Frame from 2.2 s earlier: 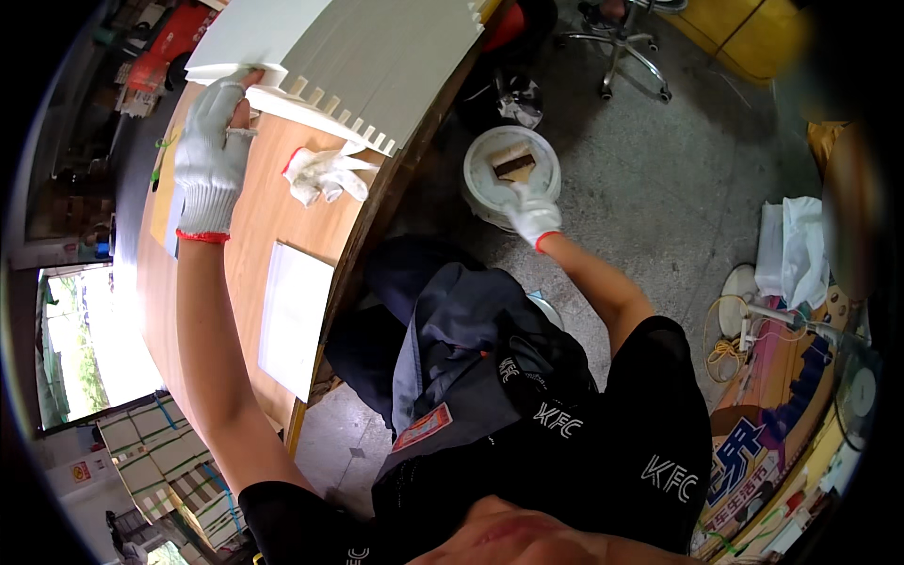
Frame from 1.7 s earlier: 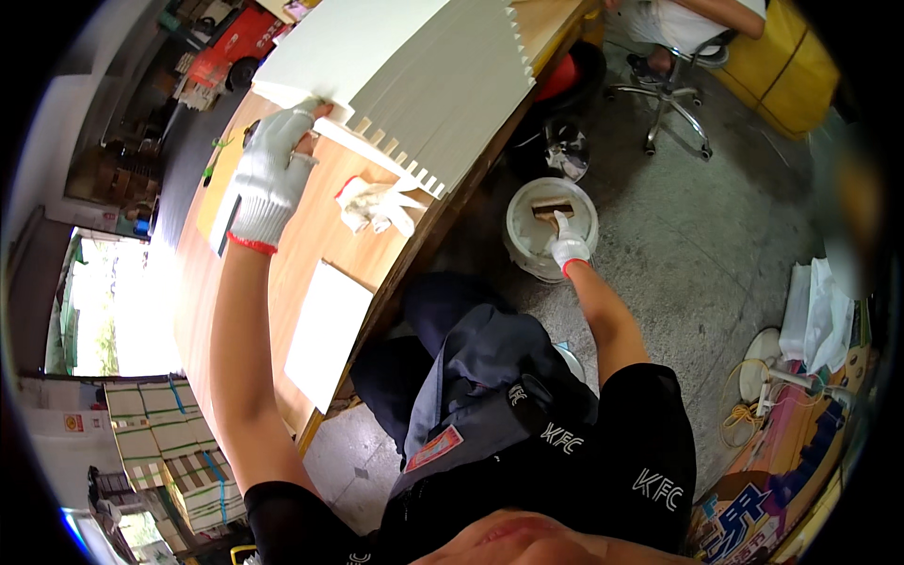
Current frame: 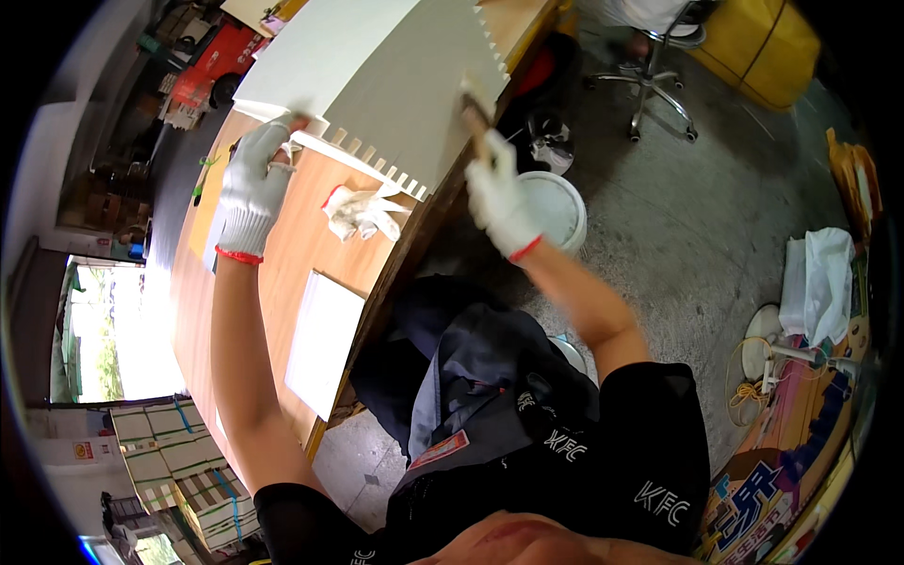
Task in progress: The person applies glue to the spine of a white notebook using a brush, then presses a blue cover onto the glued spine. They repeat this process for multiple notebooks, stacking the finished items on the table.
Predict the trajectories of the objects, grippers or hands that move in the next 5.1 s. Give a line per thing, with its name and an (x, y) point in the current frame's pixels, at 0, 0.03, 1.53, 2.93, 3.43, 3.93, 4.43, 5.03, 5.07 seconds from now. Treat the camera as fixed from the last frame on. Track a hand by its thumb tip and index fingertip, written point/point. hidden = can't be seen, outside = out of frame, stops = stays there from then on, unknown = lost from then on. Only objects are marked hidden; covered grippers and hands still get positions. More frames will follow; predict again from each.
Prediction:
wooden-handled glue brush: (476, 120) (460, 140) (426, 91) (417, 180) (544, 224) (539, 248) stops
white notebook: (325, 54) (325, 54) (325, 54) (343, 44) (339, 34) (260, 149) (286, 314) stops
left hand: (271, 164)/(295, 126) (273, 161)/(296, 124) (270, 160)/(298, 124) (231, 115)/(262, 110) (279, 75)/(291, 86) (204, 227)/(224, 219) (282, 369)/(282, 359) (336, 392)/(300, 393) (337, 393)/(303, 393)
right hand: (487, 165)/(488, 143) (466, 193)/(473, 166) (436, 155)/(448, 104) (430, 232)/(437, 194) (540, 253)/(545, 223) (401, 230)/(390, 240) (298, 260)/(321, 257) (350, 288)/(337, 250) (355, 292)/(340, 254)

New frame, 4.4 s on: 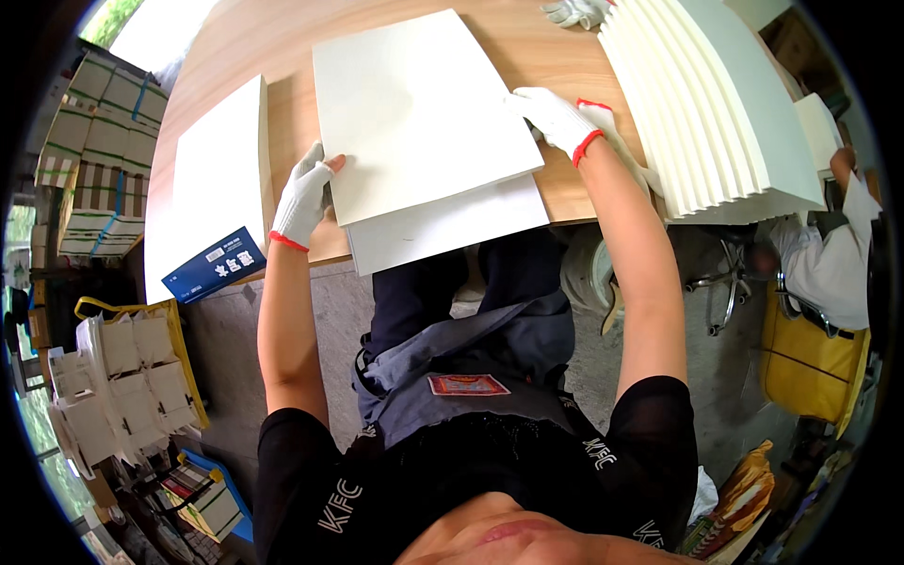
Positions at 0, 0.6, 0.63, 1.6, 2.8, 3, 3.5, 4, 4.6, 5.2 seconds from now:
white notebook: (417, 113) (415, 117) (416, 116) (417, 118) (414, 113) (413, 113) (411, 115) (413, 102) (422, 94) (440, 104)
blue cover strip with white back: (448, 226) (448, 226) (448, 226) (448, 226) (448, 226) (448, 220) (447, 214) (430, 171) stops
loose white glove with red cuff: (610, 130) (610, 130) (610, 130) (610, 130) (610, 130) (610, 130) (610, 130) (610, 130) (610, 130) (351, 208)
left hand: (341, 156)/(347, 143) (372, 234)/(332, 198) (373, 236)/(334, 200) (364, 237)/(335, 207) (378, 241)/(349, 193) (392, 266)/(384, 195) (384, 226)/(385, 212) (371, 181)/(363, 168) (376, 181)/(464, 161) (389, 169)/(470, 156)
right hand: (501, 93)/(508, 114) (519, 177)/(542, 136) (517, 184)/(541, 142) (515, 196)/(533, 147) (515, 193)/(532, 143) (516, 193)/(532, 143) (495, 170)/(504, 153) (473, 149)/(498, 132) (501, 135)/(509, 112) (373, 229)/(356, 224)

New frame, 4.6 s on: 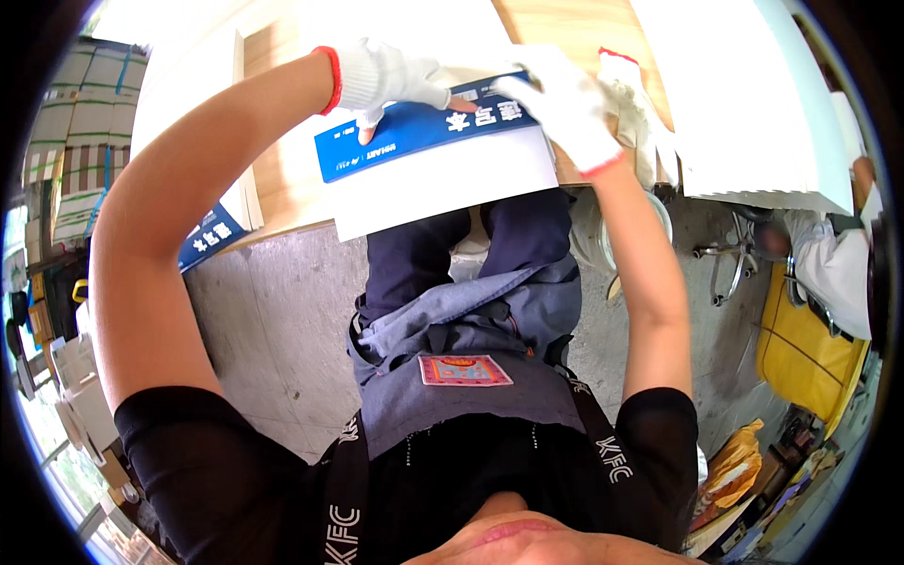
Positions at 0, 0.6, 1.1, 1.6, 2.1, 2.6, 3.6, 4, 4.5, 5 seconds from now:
white notebook: (417, 35) (433, 47) (414, 37) (385, 38) (382, 34) (308, 77) (186, 150) (175, 150) stops
white notebook: (798, 99) (798, 99) (798, 99) (798, 99) (798, 99) (798, 99) (798, 99) (798, 99) (812, 112) (807, 98)
blue cover strip with white back: (428, 127) (431, 120) (422, 130) (421, 124) (409, 103) (310, 194) (210, 225) (177, 258) stops
loose white glove with red cuff: (636, 113) (328, 170) (552, 121) (546, 70) (571, 17) (611, 47) stops
left hand: (364, 135)/(467, 111) (380, 120)/(473, 105) (397, 133)/(460, 101) (343, 183)/(356, 174) (353, 115)/(347, 115) (258, 205)/(256, 184) (176, 239)/(161, 239) (403, 77)/outside (779, 70)/(760, 76) (791, 39)/(774, 43)
right hand: (511, 83)/(520, 57) (361, 191)/(342, 186) (559, 121)/(557, 107) (531, 106)/(526, 68) (543, 14)/(560, 13) (447, 19)/(432, 14) (237, 123)/(256, 108) (350, 181)/(380, 146) (509, 235)/(515, 211) (524, 258)/(526, 236)

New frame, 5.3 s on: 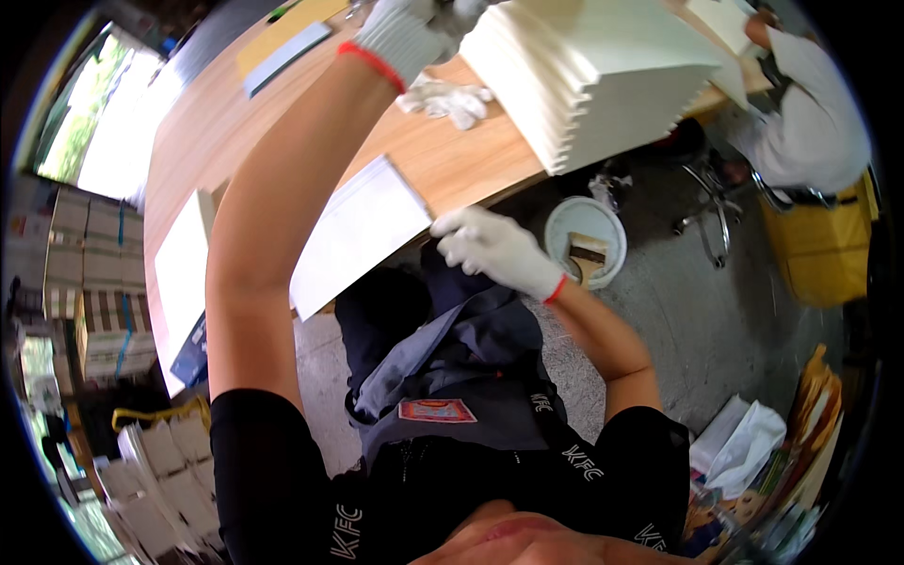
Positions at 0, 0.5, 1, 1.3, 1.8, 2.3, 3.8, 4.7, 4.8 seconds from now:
white notebook: (485, 52) (321, 174) (321, 186) (321, 184) (321, 183) (321, 184) (321, 180) (314, 179) (311, 172)
left hand: outside (270, 240)/(265, 219) (317, 295)/(280, 274) (317, 296)/(287, 280) (317, 297)/(290, 280) (318, 295)/(291, 281) (316, 293)/(287, 274) (323, 285)/(323, 262) (310, 259)/(309, 253)
right hand: (447, 239)/(442, 230) (381, 135)/(393, 149) (409, 197)/(416, 153) (415, 213)/(417, 164) (416, 213)/(417, 164) (422, 208)/(415, 162) (427, 199)/(412, 164) (379, 185)/(395, 171) (363, 182)/(389, 169)

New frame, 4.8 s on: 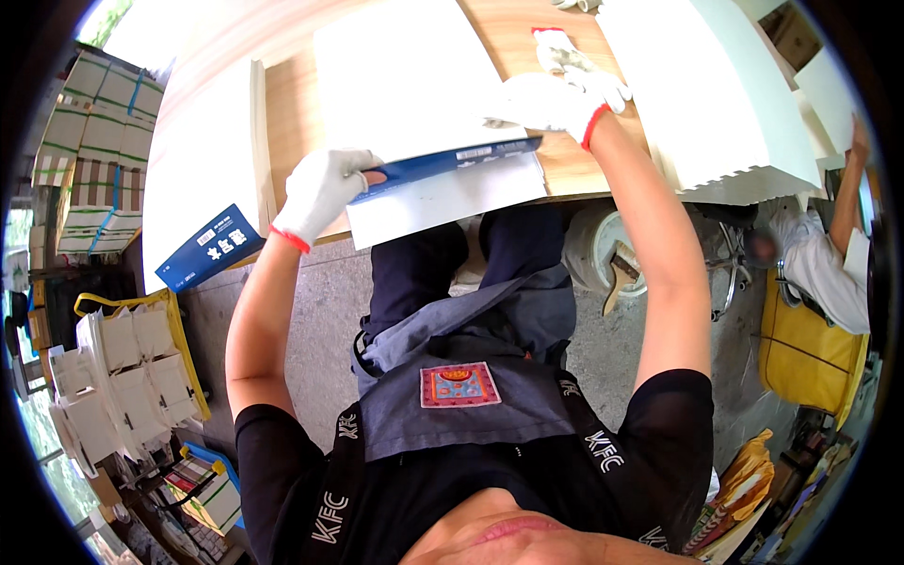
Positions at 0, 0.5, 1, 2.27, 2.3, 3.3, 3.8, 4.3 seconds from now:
white notebook: (410, 82) (407, 79) (415, 72) (406, 63) (410, 61) (410, 73) (367, 99) (196, 187)
blue cover strip with white back: (445, 161) (432, 147) (429, 149) (411, 145) (392, 158) (426, 137) (375, 178) (220, 245)
loose white glove with red cuff: (576, 65) (576, 65) (576, 65) (400, 178) (434, 165) (596, 106) stops
left hand: (379, 178)/(378, 170) (376, 154)/(359, 151) (368, 161)/(401, 112) (367, 157)/(452, 138) (363, 160)/(448, 138) (358, 154)/(361, 154) (309, 197)/(306, 190) (176, 262)/(172, 264)
right hand: (474, 117)/(496, 113) (471, 121)/(493, 105) (470, 124)/(488, 115) (431, 176)/(428, 169) (462, 169)/(457, 161) (523, 108)/(513, 83) (485, 54)/(468, 49) (250, 135)/(275, 126)

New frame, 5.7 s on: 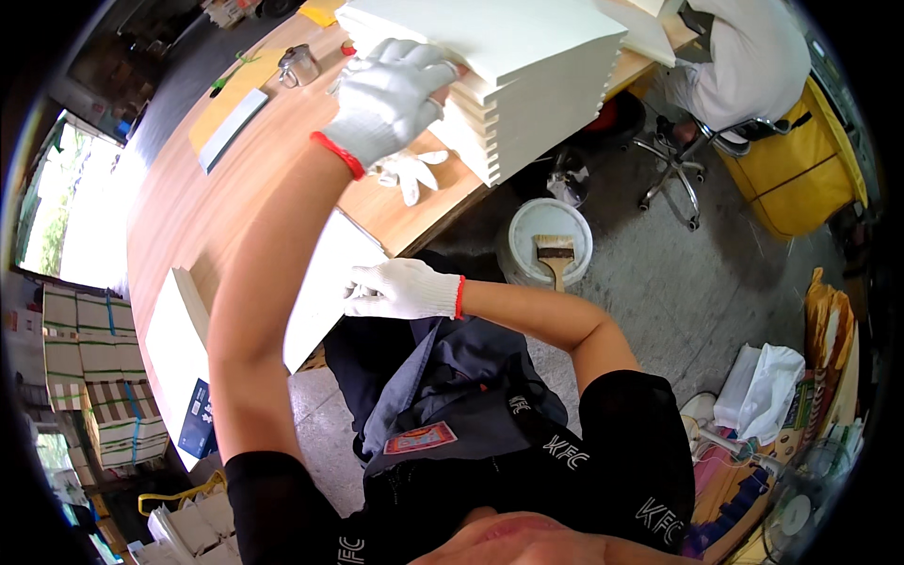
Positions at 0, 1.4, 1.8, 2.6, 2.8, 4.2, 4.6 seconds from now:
white notebook: (494, 31) (273, 248) (266, 255) stops
left hand: (433, 88)/(448, 70) (265, 316)/(237, 309) (308, 346)/(269, 331) unknown
right hand: (352, 310)/(356, 294) (341, 196)/(346, 181) (376, 246)/(364, 210) (378, 248)/(363, 214) stops

